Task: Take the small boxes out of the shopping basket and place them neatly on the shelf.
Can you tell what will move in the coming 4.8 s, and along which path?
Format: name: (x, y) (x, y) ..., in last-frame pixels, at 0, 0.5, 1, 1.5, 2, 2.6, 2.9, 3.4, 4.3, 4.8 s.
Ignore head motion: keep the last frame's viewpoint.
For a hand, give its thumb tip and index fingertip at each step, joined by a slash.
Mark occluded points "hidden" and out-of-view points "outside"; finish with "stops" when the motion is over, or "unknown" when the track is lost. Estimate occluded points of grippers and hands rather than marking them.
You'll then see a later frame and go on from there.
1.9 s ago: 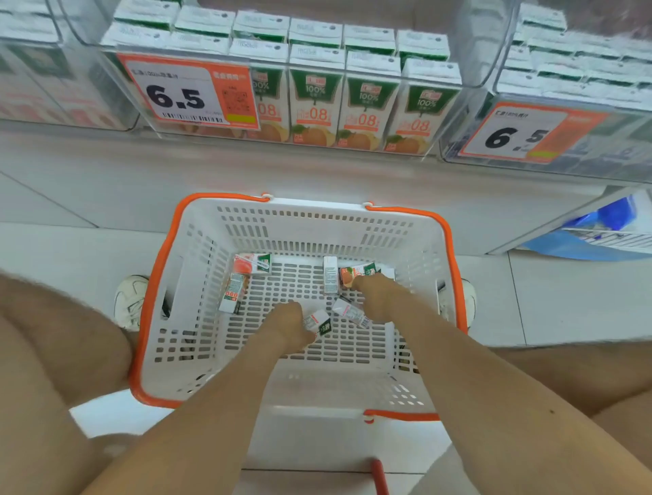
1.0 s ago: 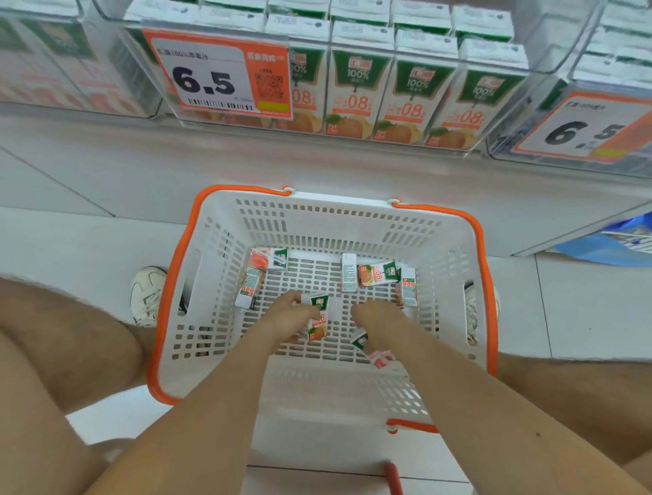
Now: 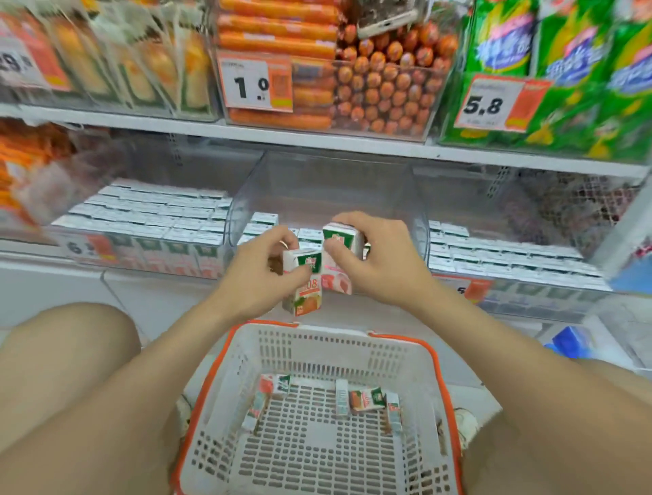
small orange juice carton: (304, 280) (305, 223) (298, 213) hidden hidden hidden hidden (290, 220) stops
small pink peach juice carton: (339, 258) (350, 216) (347, 204) (337, 206) (230, 186) (211, 178) (212, 183) (215, 193) hidden hidden
small orange juice carton: (254, 412) (254, 412) (254, 412) (254, 412) (254, 412) (254, 412) (254, 412) (254, 412) (269, 414) (278, 415)
small pink peach juice carton: (342, 398) (342, 398) (342, 398) (342, 398) (342, 398) (342, 398) (342, 398) (342, 398) (333, 416) (327, 427)
left hand: (306, 272)/(296, 258) (298, 218)/(303, 199) (285, 207)/(303, 190) (320, 217)/(336, 208) (218, 208)/(213, 196) (214, 237)/(207, 219) (211, 238)/(203, 222) (216, 329)/(209, 326) (245, 410)/(254, 387) (271, 417)/(276, 394)
right hand: (330, 239)/(332, 228) (347, 212)/(346, 191) (346, 194)/(349, 174) (338, 199)/(339, 186) (250, 198)/(252, 174) (233, 181)/(225, 177) (224, 193)/(224, 193) (242, 319)/(242, 319) (324, 409)/(332, 375) (329, 419)/(317, 398)

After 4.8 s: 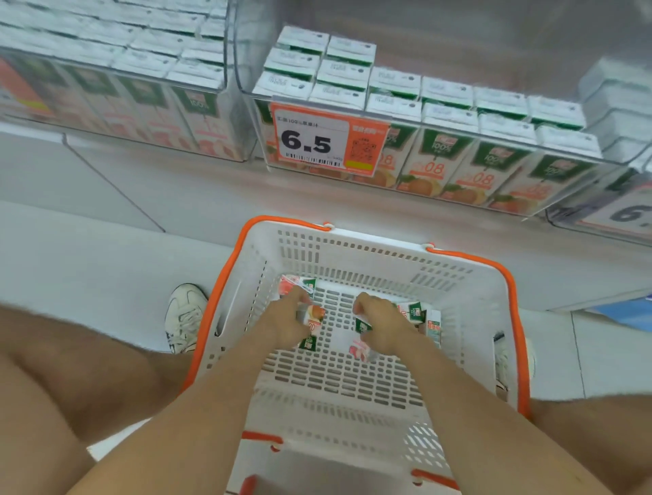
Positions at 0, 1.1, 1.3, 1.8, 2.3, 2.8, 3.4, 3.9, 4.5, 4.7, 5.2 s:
small orange juice carton: (310, 325) (340, 172) (376, 7) (409, 59) (405, 60) stops
small pink peach juice carton: (362, 338) (417, 178) (493, 46) outside outside outside outside outside outside stops
left hand: (303, 330)/(309, 306) (351, 152)/(368, 121) outside (404, 53)/(430, 49) outside outside outside outside (155, 169)/(135, 157) (249, 248)/(244, 241) (297, 287)/(305, 276)
right hand: (368, 337)/(356, 314) (435, 124)/(393, 109) outside outside outside outside outside outside (163, 102)/(156, 120) (302, 259)/(306, 264) (413, 303)/(399, 297)

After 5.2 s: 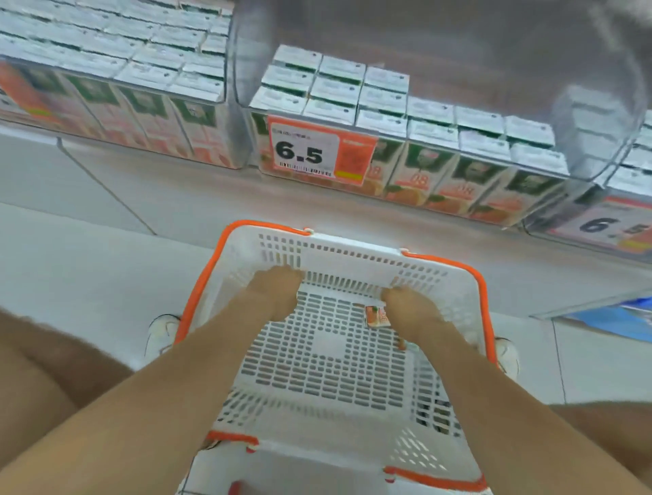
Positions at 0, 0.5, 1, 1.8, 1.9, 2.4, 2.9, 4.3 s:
small pink peach juice carton: (287, 298) (290, 308) (293, 318) (352, 229) (358, 189) (380, 39) (366, 73) outside
small orange juice carton: (380, 316) (374, 331) (354, 324) (432, 251) (454, 206) (450, 59) (448, 81) hidden
left hand: (288, 292)/(296, 282) (272, 313)/(286, 287) (305, 318)/(291, 305) (401, 290)/(381, 221) (405, 242)/(395, 171) (429, 34)/outside (362, 62)/(378, 1) outside
right hand: (400, 309)/(387, 304) (388, 341)/(386, 312) (354, 331)/(356, 315) (424, 235)/(425, 219) (456, 179)/(454, 160) outside (452, 84)/(450, 52) outside

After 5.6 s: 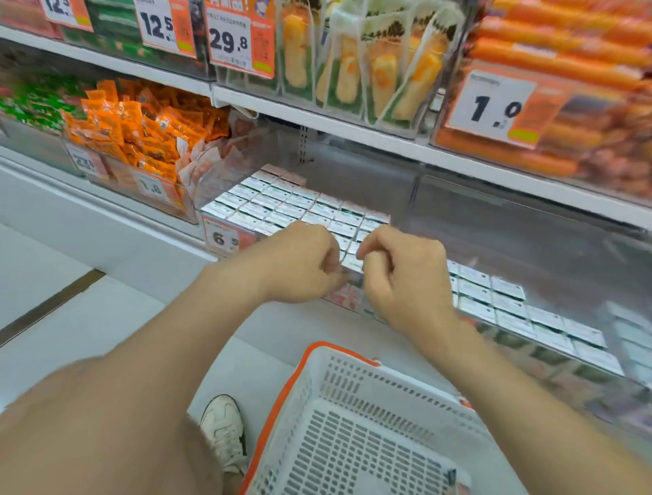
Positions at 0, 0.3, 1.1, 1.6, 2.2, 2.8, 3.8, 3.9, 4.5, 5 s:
small orange juice carton: (461, 486) (461, 486) (441, 468) (425, 454) (531, 326) (553, 308) (534, 303) stops
left hand: (346, 278)/(329, 280) (412, 423)/(398, 401) (412, 456)/(403, 451) (426, 454)/(428, 431) (547, 375)/(555, 312) (574, 321)/(568, 320) (546, 341)/(513, 302) (562, 348)/(533, 319) outside outside
right hand: (379, 254)/(364, 257) (420, 405)/(414, 407) outside/(454, 487) (427, 453)/(441, 442) (591, 284)/(621, 348) (609, 315)/(602, 302) (547, 302)/(537, 298) (582, 293)/(558, 278) outside outside

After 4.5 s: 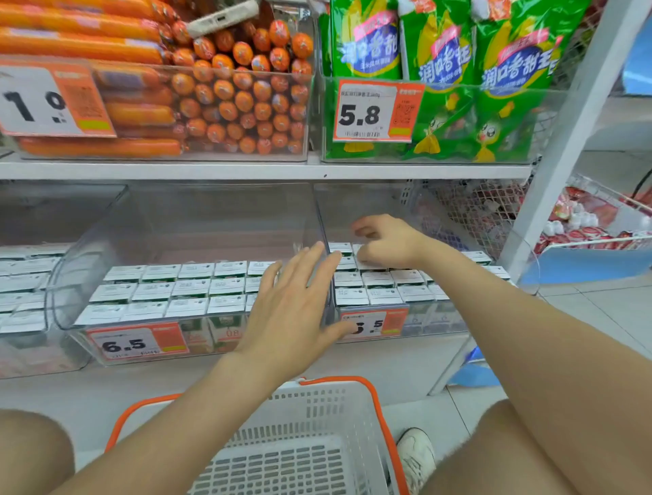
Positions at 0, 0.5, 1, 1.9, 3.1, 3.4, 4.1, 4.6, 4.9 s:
clear plastic bin of orange juice cartons: (194, 281) (194, 281) (194, 281) (194, 281) (194, 281) (194, 281) (194, 281) (224, 271) (220, 272)
clear plastic bin of purple juice cartons: (418, 265) (418, 265) (418, 265) (418, 265) (405, 269) (399, 261) (405, 251) (422, 255) (422, 255)
left hand: (356, 322)/(336, 251) (348, 323)/(329, 254) (358, 319)/(345, 258) (396, 321)/(392, 284) (394, 306)/(404, 297) (391, 296)/(404, 287) (391, 296)/(403, 277) (202, 335)/(193, 312) (175, 333)/(178, 318)
right hand: (362, 257)/(355, 234) (342, 254)/(351, 260) (398, 224)/(384, 237) (457, 240)/(449, 251) (449, 303)/(444, 296) (451, 289)/(443, 282) (433, 274)/(410, 260) (250, 313)/(246, 298) (242, 310)/(243, 299)

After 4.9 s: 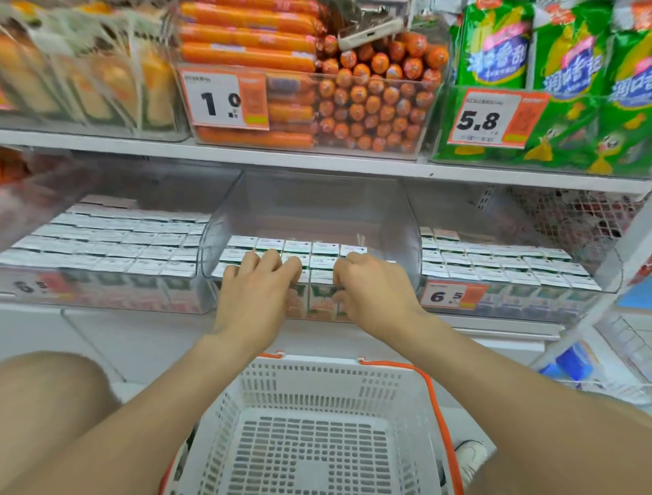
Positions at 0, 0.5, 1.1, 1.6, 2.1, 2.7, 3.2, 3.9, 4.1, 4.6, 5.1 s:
clear plastic bin of orange juice cartons: (311, 253) (317, 246) (317, 241) stops
left hand: (281, 297)/(289, 285) (289, 270)/(294, 263) (345, 291)/(333, 238) (339, 270)/(327, 233) (307, 268)/(294, 223) (293, 268)/(260, 209) (278, 264)/(230, 206) (379, 272)/(378, 252) (427, 267)/(423, 224) (427, 265)/(421, 221) (427, 264)/(417, 220)
right hand: (339, 287)/(340, 277) (343, 269)/(348, 263) (389, 250)/(373, 232) (363, 249)/(373, 239) (306, 238)/(318, 233) (281, 236)/(278, 210) (256, 237)/(273, 242) (430, 222)/(426, 241) (447, 228)/(452, 226) (418, 227)/(418, 241) (440, 217)/(435, 225)

